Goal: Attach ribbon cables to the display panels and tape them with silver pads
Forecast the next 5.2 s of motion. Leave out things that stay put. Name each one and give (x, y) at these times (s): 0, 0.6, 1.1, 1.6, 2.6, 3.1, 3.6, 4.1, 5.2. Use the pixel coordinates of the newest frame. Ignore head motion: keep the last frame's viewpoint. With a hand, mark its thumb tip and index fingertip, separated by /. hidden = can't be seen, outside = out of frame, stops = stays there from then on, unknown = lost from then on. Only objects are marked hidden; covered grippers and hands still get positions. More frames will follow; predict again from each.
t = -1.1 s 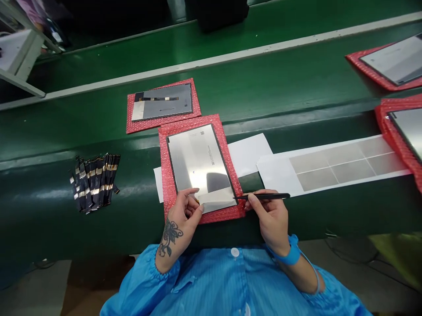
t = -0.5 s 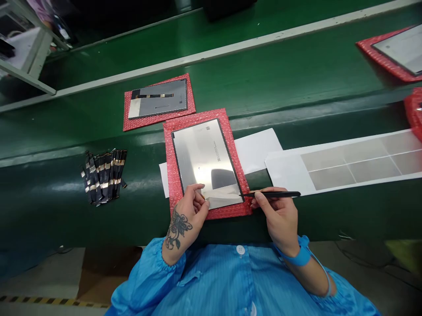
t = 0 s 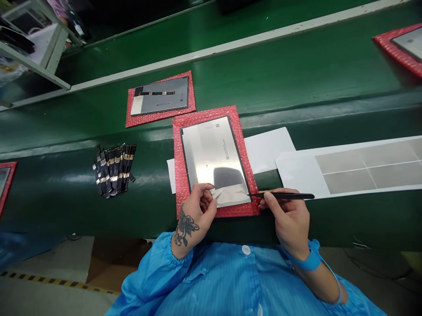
black tweezers: (282, 196) (283, 195) (283, 195) (283, 196) (284, 195) (283, 196) (283, 196) (283, 196) (322, 201)
left hand: (214, 200)/(213, 190) (214, 199)/(212, 190) (212, 199)/(214, 194) (213, 199)/(211, 196) (212, 199)/(211, 197) (211, 200)/(213, 198) (209, 199)/(212, 200) (235, 213)/(243, 200) (236, 214)/(241, 201)
right hand: (264, 191)/(270, 192) (265, 189)/(271, 191) (264, 191)/(271, 192) (264, 191)/(271, 192) (264, 191)/(272, 192) (263, 191)/(271, 192) (264, 192)/(271, 192) (266, 191)/(271, 193) (292, 192)/(298, 194)

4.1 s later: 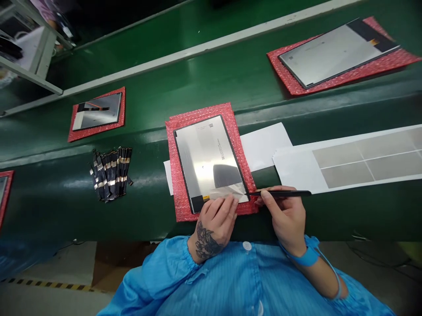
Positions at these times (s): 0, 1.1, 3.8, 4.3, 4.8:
black tweezers: (280, 193) (320, 196) hidden (199, 196) (219, 175)
silver adhesive pad: (228, 192) (224, 195) (212, 198) stops
black ribbon cable: hidden hidden hidden (153, 181) (214, 164)
left hand: (233, 212)/(241, 199) (234, 213)/(239, 199) (99, 182)/(98, 182) (147, 190)/(148, 195) (193, 194)/(201, 189)
right hand: (263, 189)/(268, 190) (289, 189)/(296, 191) unknown

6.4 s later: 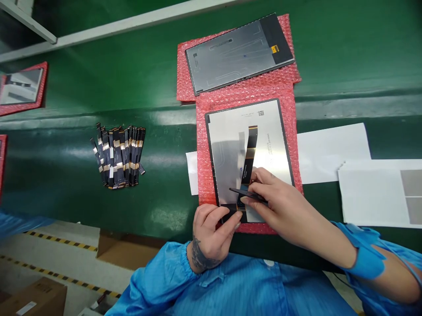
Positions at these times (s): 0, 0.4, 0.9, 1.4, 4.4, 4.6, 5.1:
black tweezers: (249, 195) (247, 197) (251, 191) (312, 186) outside outside outside
display panel on red bubble wrap: (237, 55) (237, 55) (237, 55) (237, 55) (263, 200) (244, 171) (248, 155)
left hand: (229, 219)/(241, 214) (230, 219)/(240, 214) (236, 223)/(243, 209) (210, 203)/(200, 182) (276, 140)/(272, 108) (250, 114)/(248, 99) (342, 228)/(360, 205)
right hand: (246, 195)/(252, 207) (246, 195)/(249, 207) (253, 185)/(254, 189) (290, 187)/(289, 184) outside unknown

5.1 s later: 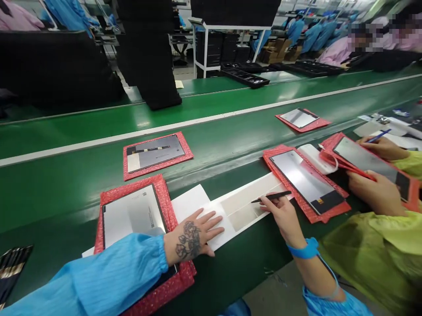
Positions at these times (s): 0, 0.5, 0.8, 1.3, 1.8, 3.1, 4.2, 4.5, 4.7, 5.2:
black tweezers: (272, 197) (256, 199) (255, 198) (252, 197) (241, 195) (195, 255) (199, 250) stops
silver adhesive pad: (243, 218) (243, 218) (243, 218) (232, 217) (195, 210) (151, 271) (159, 269) stops
right hand: (261, 196)/(265, 196) (245, 198)/(250, 200) (244, 198)/(250, 199) (240, 197)/(247, 197) (218, 198)/(230, 196) (178, 258)/(191, 252) (181, 254)/(191, 253) stops

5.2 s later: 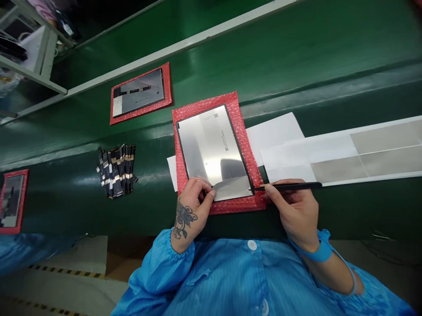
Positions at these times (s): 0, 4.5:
silver adhesive pad: (232, 188) (221, 193)
left hand: (211, 190)/(211, 196) (199, 182)/(202, 183)

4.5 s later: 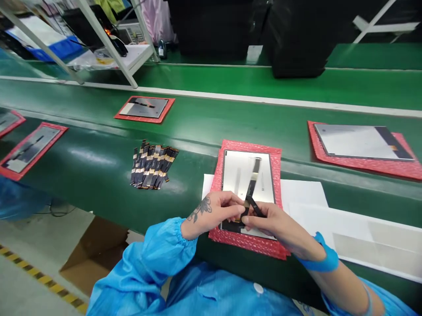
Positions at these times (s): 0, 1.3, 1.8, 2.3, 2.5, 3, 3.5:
black tweezers: hidden (244, 214) (241, 213) (282, 226) (278, 225) (264, 226) (301, 254)
black ribbon cable: (252, 184) (248, 188) (245, 186) (241, 194) stops
left hand: (242, 208)/(240, 210) (227, 230)/(236, 224) (230, 233)/(236, 222) (217, 213)/(207, 213) (222, 213)/(210, 218) (228, 219)/(221, 216) (232, 223)/(221, 206)

